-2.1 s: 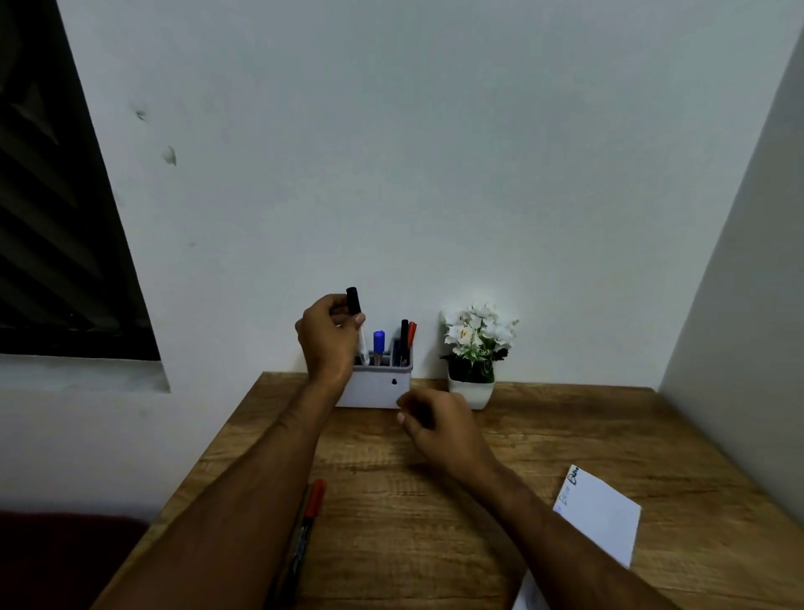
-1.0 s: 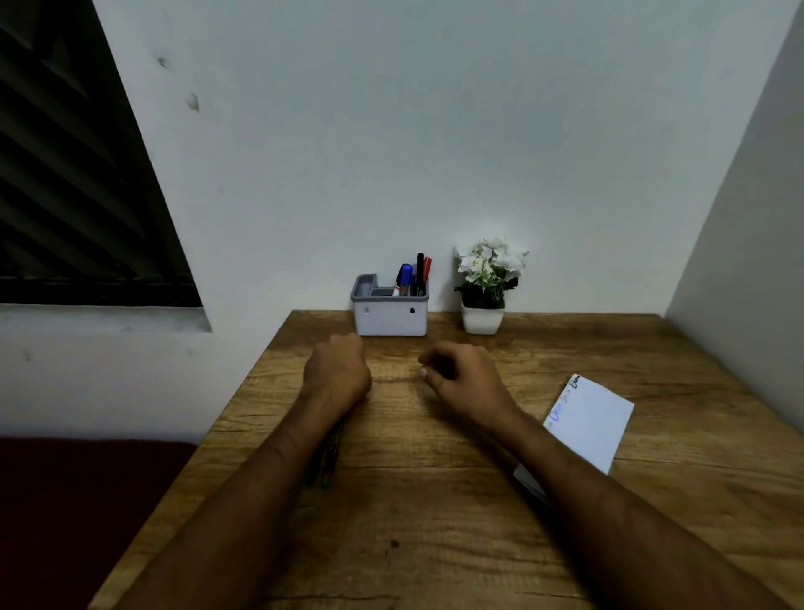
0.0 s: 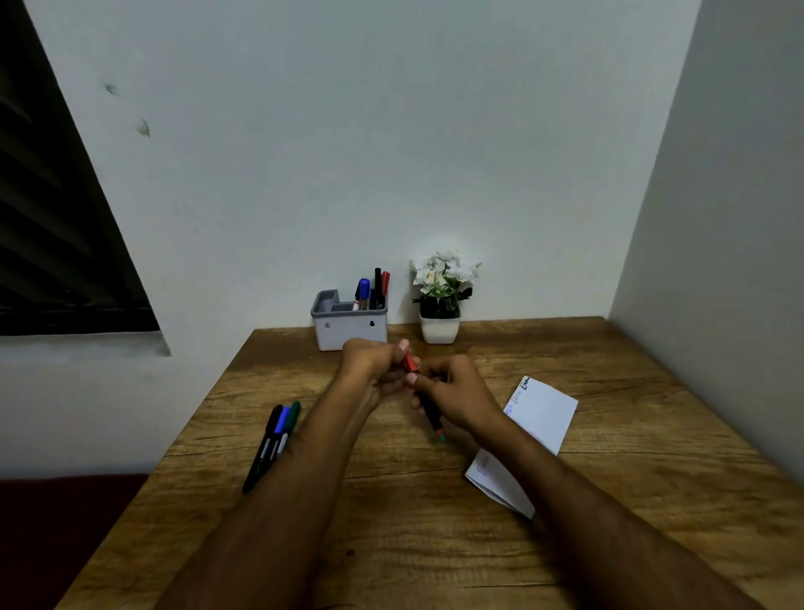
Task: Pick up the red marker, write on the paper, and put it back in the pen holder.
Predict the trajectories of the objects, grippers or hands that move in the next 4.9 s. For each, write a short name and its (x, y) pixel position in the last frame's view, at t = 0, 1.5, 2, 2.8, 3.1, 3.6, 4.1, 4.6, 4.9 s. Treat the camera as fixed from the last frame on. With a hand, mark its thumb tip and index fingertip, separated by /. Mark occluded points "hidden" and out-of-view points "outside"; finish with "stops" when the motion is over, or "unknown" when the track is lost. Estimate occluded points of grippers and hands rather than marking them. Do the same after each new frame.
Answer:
red marker with black barrel: (426, 400) (521, 352) (554, 355) (507, 400) (510, 404) (505, 407) (507, 405) stops
red marker cap: (410, 362) hidden (422, 390) stops
left hand: (408, 347)/(408, 350) (446, 367)/(451, 353) (499, 426)/(516, 399) (482, 407)/(495, 385) stops
right hand: (412, 376)/(408, 389) (509, 368)/(498, 350) (537, 358)/(531, 361) (483, 418)/(482, 427) (484, 425)/(480, 433) (478, 430)/(481, 439) (483, 426)/(480, 431) stops

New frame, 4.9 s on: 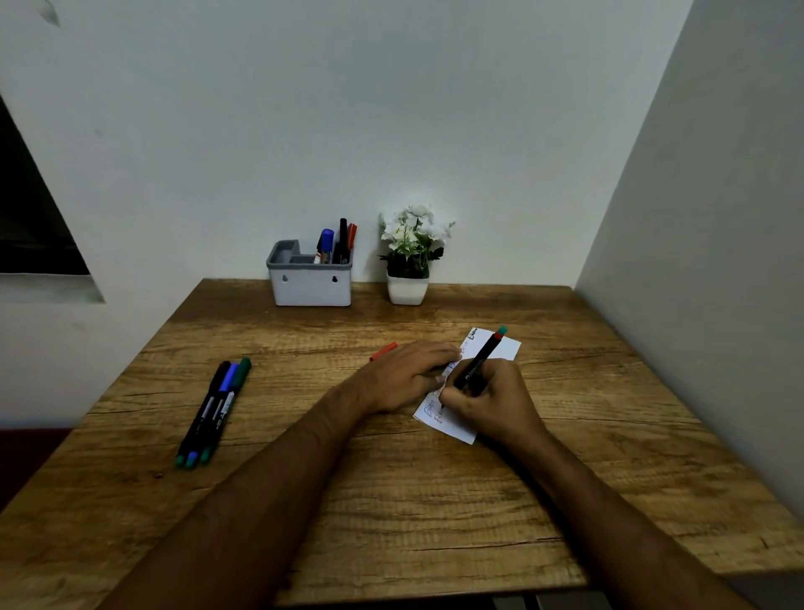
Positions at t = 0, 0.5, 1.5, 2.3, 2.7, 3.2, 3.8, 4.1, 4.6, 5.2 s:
red marker with black barrel: (474, 366) (488, 357) (500, 352) (485, 341) (484, 335) (451, 319) (314, 243) (290, 212) (309, 256) (309, 256)
red marker cap: (383, 351) (383, 351) hidden (434, 314) (448, 317) (416, 296) (302, 206) (280, 180) (315, 246) (315, 246)
left hand: (443, 375)/(458, 351) (445, 371)/(458, 346) (391, 341)/(395, 333) (427, 317)/(430, 308) (439, 319)/(439, 305) (426, 307)/(413, 286) (311, 223)/(301, 202) (287, 195)/(276, 173) (307, 235)/(304, 223) (280, 299)/(278, 287)
right hand: (445, 390)/(444, 393) (455, 375)/(450, 380) (494, 339)/(481, 333) (485, 339)/(477, 326) (482, 332)/(477, 333) (442, 328)/(446, 316) (389, 331)/(377, 315) (369, 318)/(356, 299) (371, 318)/(356, 301) (360, 339)/(346, 324)

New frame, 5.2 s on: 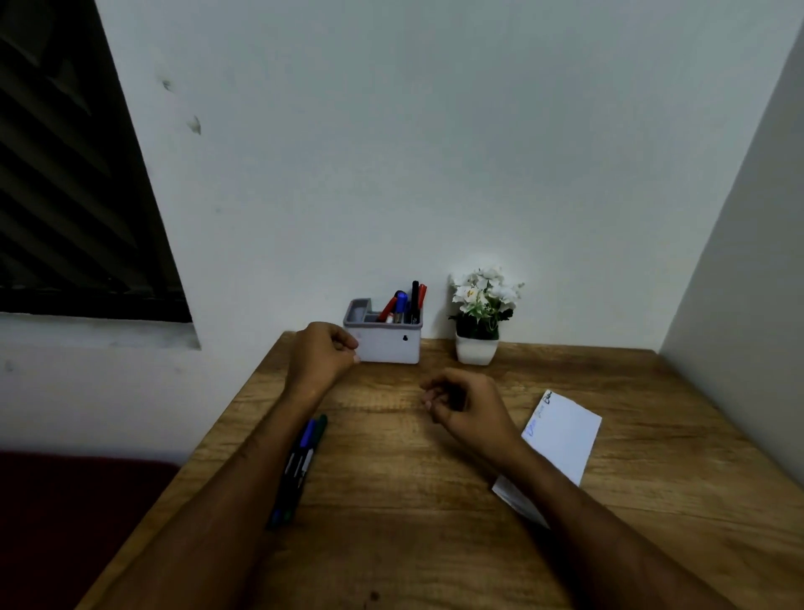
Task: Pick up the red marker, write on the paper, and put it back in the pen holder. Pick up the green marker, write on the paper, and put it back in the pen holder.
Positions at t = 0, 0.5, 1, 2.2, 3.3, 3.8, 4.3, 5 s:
green marker with black barrel: (304, 468) hidden hidden (498, 438) (598, 402) (580, 432) (565, 441) (564, 443)
green marker cap: (318, 430) hidden hidden (448, 381) hidden (457, 415) stops
left hand: (357, 359)/(356, 348) (323, 414)/(330, 408) (352, 423)/(356, 417) (439, 373)/(441, 363) (514, 433)/(524, 416) (508, 457)/(524, 427) stops
right hand: (433, 404)/(420, 389) (427, 424)/(416, 407) (433, 429)/(423, 412) (487, 416)/(486, 443) (564, 407)/(557, 385) (553, 448)/(546, 444) (540, 459)/(530, 460) (538, 459)/(529, 462)

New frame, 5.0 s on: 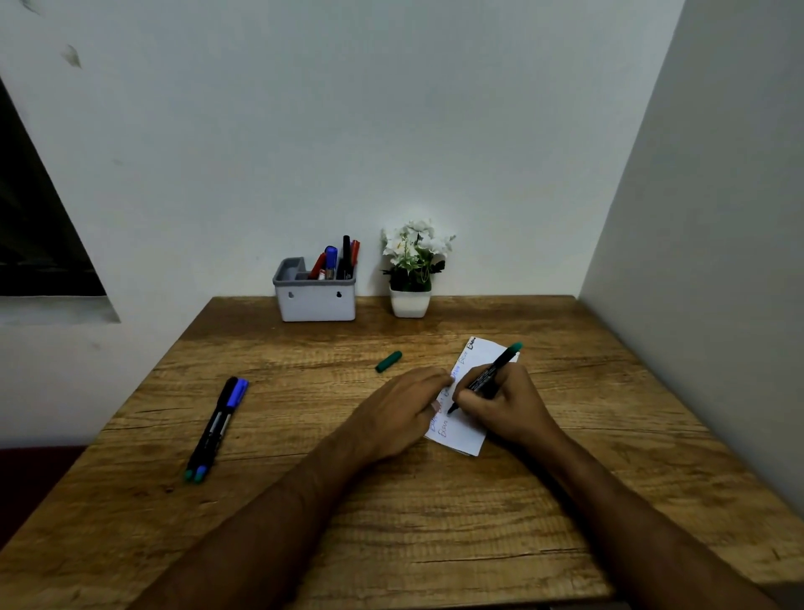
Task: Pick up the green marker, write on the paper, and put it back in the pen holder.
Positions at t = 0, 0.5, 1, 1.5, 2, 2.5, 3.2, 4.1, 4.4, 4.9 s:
green marker with black barrel: (485, 377) (487, 373) (491, 372) (499, 368) (493, 361) (492, 362) (479, 338) (426, 317) (340, 288) (292, 234)
green marker cap: (388, 361) (388, 361) (388, 361) (388, 361) hidden hidden (425, 317) (391, 292) (329, 252) (286, 201)
left hand: (437, 396)/(451, 369) (437, 397)/(450, 369) (436, 397)/(451, 368) (435, 395)/(450, 365) (425, 379)/(435, 351) (394, 355)/(405, 351) (417, 316)/(421, 311) (405, 304)/(385, 281) (340, 269)/(326, 247) (289, 215)/(280, 197)
right hand: (462, 394)/(453, 397) (461, 390)/(454, 392) (462, 390)/(457, 394) (471, 374)/(466, 371) (505, 347)/(473, 345) (487, 354)/(480, 349) (475, 342)/(477, 331) (423, 348)/(428, 320) (399, 351)/(393, 330) (361, 322)/(351, 307)

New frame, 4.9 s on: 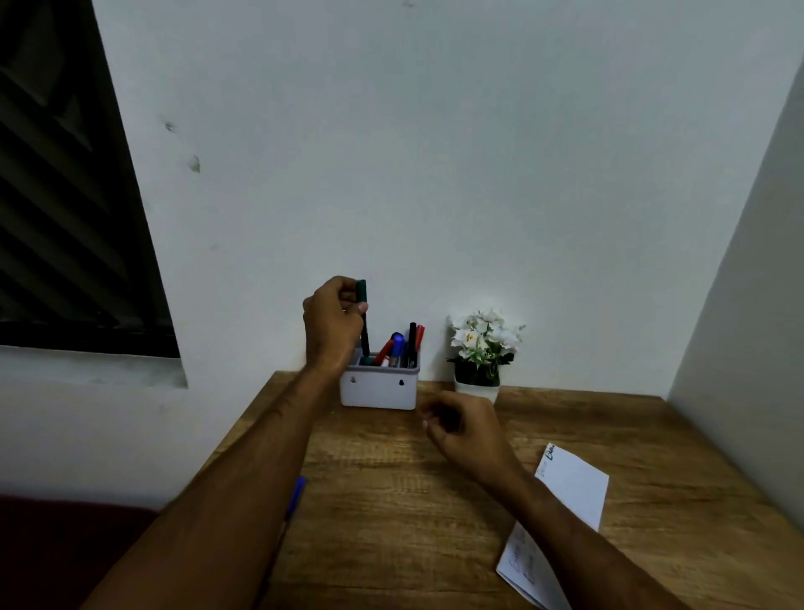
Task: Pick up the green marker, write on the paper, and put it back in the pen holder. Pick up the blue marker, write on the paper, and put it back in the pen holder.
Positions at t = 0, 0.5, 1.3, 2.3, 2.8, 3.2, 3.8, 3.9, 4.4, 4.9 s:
green marker with black barrel: (363, 323) (381, 349) stops
green marker cap: (361, 292) (386, 339) stops
blue marker with black barrel: (284, 528) (284, 528) (284, 528) (326, 528) (470, 502) (521, 519) (595, 462) (609, 449) (614, 490) (587, 501)
blue marker cap: (297, 493) hidden hidden hidden (445, 458) (416, 426) (431, 447) (434, 451) (446, 469) (446, 469)
left hand: (362, 304)/(355, 286) (366, 345)/(370, 332) (318, 432)/(327, 423) (354, 462)/(352, 451) (444, 452)/(447, 445) (419, 417)/(420, 415) (461, 456)/(454, 451) (457, 451)/(453, 447) (515, 516)/(533, 482) (516, 521)/(534, 488)
right hand: (427, 421)/(417, 404) (425, 425)/(415, 409) (408, 461)/(397, 446) (413, 485)/(406, 471) (454, 480)/(456, 502) (507, 491)/(500, 517) (583, 468)/(564, 443) (582, 464)/(570, 441) (579, 495)/(573, 493) (551, 515)/(544, 517)

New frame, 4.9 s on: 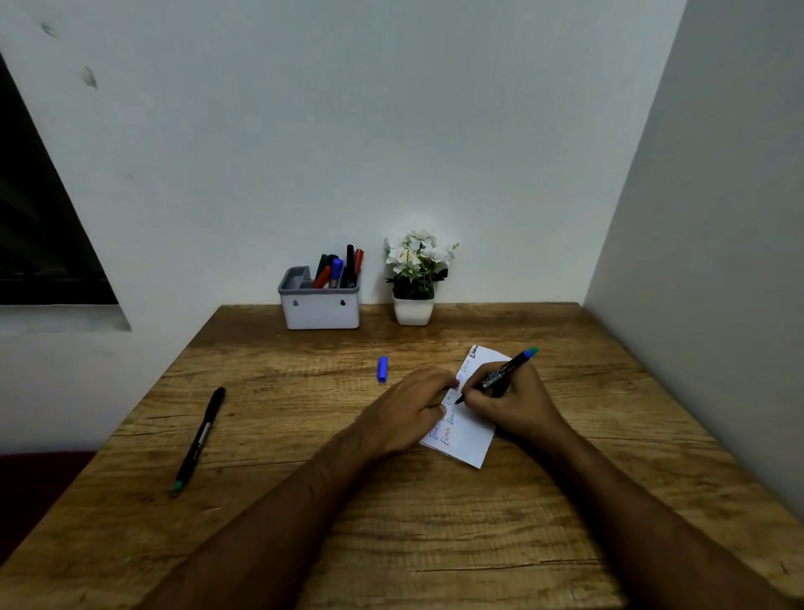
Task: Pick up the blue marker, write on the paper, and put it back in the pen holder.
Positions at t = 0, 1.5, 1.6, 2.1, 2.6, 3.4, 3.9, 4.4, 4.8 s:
blue marker with black barrel: (496, 376) (496, 376) (499, 375) (498, 374) (510, 364) (500, 363) (485, 351) (469, 353) (459, 351)
blue marker cap: (382, 369) (382, 369) (382, 369) (382, 369) (382, 369) (393, 354) (400, 345) (417, 338) (413, 335)
left hand: (442, 402)/(458, 376) (446, 404)/(459, 375) (446, 404)/(459, 375) (445, 403)/(457, 375) (446, 400)/(458, 372) (384, 369)/(385, 365) (393, 334)/(398, 337) (412, 338)/(414, 334) (416, 334)/(413, 331)
right hand: (468, 393)/(462, 394) (468, 391)/(464, 396) (469, 392)/(466, 397) (471, 389)/(466, 393) (478, 369)/(481, 363) (493, 350)/(482, 356) (484, 354)/(479, 340) (472, 358)/(466, 346) (466, 356)/(457, 347)

